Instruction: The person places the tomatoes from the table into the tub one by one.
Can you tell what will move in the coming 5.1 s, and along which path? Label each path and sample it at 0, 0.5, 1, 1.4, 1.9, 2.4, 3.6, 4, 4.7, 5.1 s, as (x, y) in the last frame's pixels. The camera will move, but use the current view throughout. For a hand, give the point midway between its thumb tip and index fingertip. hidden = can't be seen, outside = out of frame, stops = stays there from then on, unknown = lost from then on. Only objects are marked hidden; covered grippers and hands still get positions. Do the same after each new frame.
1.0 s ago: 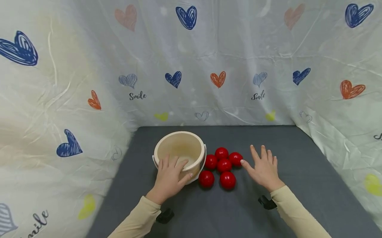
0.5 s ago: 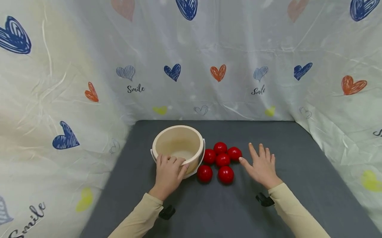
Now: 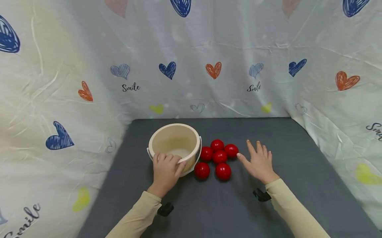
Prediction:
red tomato: (231, 151) (231, 151) (231, 151) (230, 151) (230, 150) (231, 148) (180, 134) (178, 141) (169, 152) (169, 152)
right hand: (231, 147) (227, 144) (220, 143) (219, 143) (218, 144) (220, 141) (170, 130) (167, 138) stops

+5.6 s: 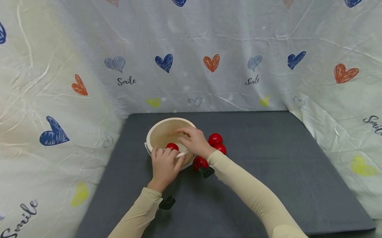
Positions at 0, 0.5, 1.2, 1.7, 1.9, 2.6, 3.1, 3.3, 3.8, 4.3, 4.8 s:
red tomato: (220, 166) (220, 166) (220, 166) (220, 166) (220, 166) (220, 165) (221, 165) (220, 165) (221, 161) (219, 156) (220, 142)
right hand: (168, 133) (198, 124) (222, 141) (214, 152) (211, 154) (209, 157) (208, 157) (208, 157) (208, 154) (207, 148) (208, 136)

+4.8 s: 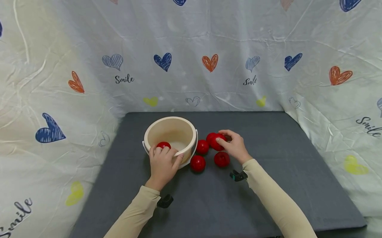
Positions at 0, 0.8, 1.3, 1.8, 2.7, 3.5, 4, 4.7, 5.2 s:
red tomato: (218, 141) (191, 125) (178, 132) (174, 138) (179, 149) stops
right hand: (206, 135) (179, 120) (164, 127) (160, 133) (161, 135) (186, 121) (208, 136) (208, 149) (205, 152)

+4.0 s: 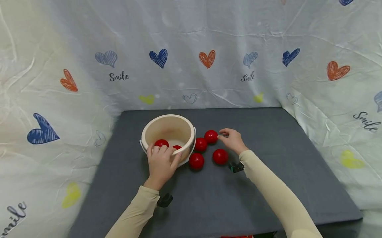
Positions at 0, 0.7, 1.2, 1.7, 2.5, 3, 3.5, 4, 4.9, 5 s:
red tomato: (220, 157) (220, 157) (219, 158) (220, 152) (212, 120) (190, 118) (176, 127) (173, 135) (180, 147) (180, 147)
right hand: (206, 134) (206, 147) (203, 149) (205, 144) (197, 115) (174, 114) (161, 124) (158, 131) (158, 136) (158, 136)

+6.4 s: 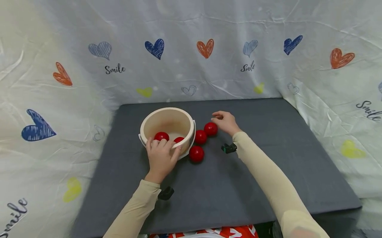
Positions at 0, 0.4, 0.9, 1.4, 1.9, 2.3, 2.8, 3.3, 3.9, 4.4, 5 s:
red tomato: (211, 130) (211, 130) (210, 129) (210, 129) (210, 129) (210, 129) (211, 129) (210, 119) (194, 106) (176, 116) (171, 124)
right hand: (200, 117) (201, 120) (200, 124) (200, 124) (199, 123) (199, 124) (201, 124) (200, 114) (184, 102) (167, 111) (161, 119)

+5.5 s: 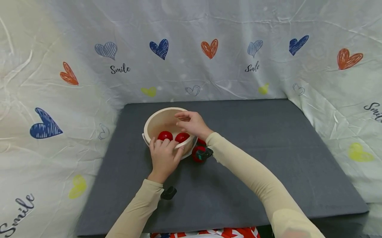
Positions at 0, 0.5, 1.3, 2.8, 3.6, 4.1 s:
right hand: (165, 120) (170, 115) (198, 118) (187, 149) (186, 149) (192, 148)

